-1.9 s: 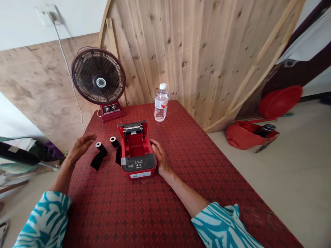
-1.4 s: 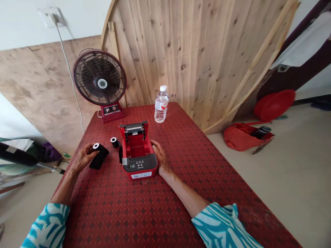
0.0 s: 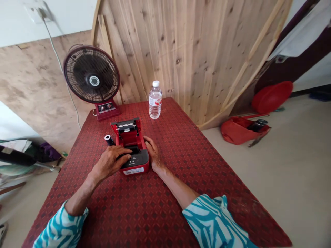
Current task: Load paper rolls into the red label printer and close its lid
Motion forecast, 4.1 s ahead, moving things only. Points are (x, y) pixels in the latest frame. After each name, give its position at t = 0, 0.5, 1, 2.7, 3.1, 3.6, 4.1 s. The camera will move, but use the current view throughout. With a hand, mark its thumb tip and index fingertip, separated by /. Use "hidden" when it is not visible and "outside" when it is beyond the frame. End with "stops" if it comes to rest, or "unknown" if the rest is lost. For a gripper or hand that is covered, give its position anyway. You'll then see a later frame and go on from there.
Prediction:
left hand: (129, 155)/(133, 153) (129, 165)/(132, 163) (129, 171)/(132, 164) (117, 158)/(118, 149) (117, 158)/(119, 148) (117, 158)/(119, 147) (132, 148)/(136, 147)

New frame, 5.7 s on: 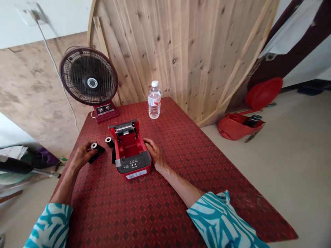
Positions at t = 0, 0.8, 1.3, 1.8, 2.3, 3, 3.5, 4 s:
black paper roll with white core: (110, 142) (104, 140) (129, 146) (128, 151) (132, 150) (130, 148) (131, 147) (127, 148)
left hand: (99, 150)/(97, 144) (104, 142)/(101, 139) (132, 149)/(131, 143) (133, 148)/(134, 146) (131, 171)/(127, 151) (128, 156)/(130, 154) (131, 166)/(133, 163) (133, 173)/(133, 163)
right hand: (146, 143)/(141, 139) (146, 144)/(141, 139) (146, 144)/(140, 140) (145, 144)/(140, 139) (146, 144)/(141, 140) (146, 143)/(141, 139) (146, 144)/(141, 139) (144, 124)/(136, 126)

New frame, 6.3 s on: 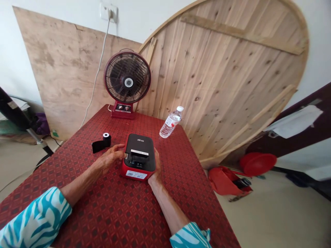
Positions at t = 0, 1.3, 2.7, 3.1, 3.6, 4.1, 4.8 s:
black paper roll with white core: (107, 138) (107, 138) (107, 139) (110, 136) (140, 146) (138, 149) (145, 152)
black paper roll with white core: hidden (137, 147) (121, 135) stops
left hand: (126, 155)/(125, 146) (137, 153)/(143, 151) (106, 141)/(108, 134) (111, 139)/(112, 133) (139, 151)/(141, 147) (141, 149)/(142, 149) (142, 160)/(142, 162)

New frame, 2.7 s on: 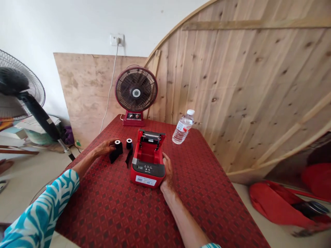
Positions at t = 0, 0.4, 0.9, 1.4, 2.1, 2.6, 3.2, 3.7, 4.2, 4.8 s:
black paper roll with white core: (118, 146) (120, 143) (149, 153) (147, 155) (153, 157) (149, 155) hidden hidden hidden hidden
left hand: (118, 148)/(119, 141) (120, 146)/(122, 140) (149, 157)/(150, 153) (149, 155)/(151, 155) (149, 165)/(150, 168) (147, 175)/(152, 170) (146, 175)/(151, 169) (139, 167)/(139, 157) (130, 154)/(133, 150) (135, 157)/(135, 150)
right hand: (164, 158)/(161, 153) (164, 158)/(160, 153) (164, 158)/(160, 152) (164, 158)/(160, 151) (164, 157)/(160, 151) (169, 147)/(165, 142) (163, 157)/(162, 156) (162, 158)/(163, 150) (162, 159)/(163, 150) (166, 160)/(162, 154)

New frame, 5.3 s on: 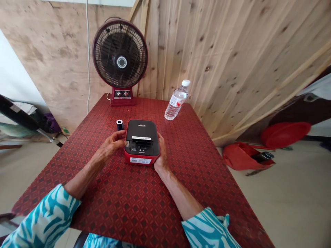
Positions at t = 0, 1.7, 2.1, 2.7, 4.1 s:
black paper roll with white core: hidden (140, 135) (123, 116) (107, 131) hidden
left hand: (128, 142)/(128, 133) (138, 137)/(146, 135) (123, 122)/(124, 112) (110, 132)/(108, 125) unknown

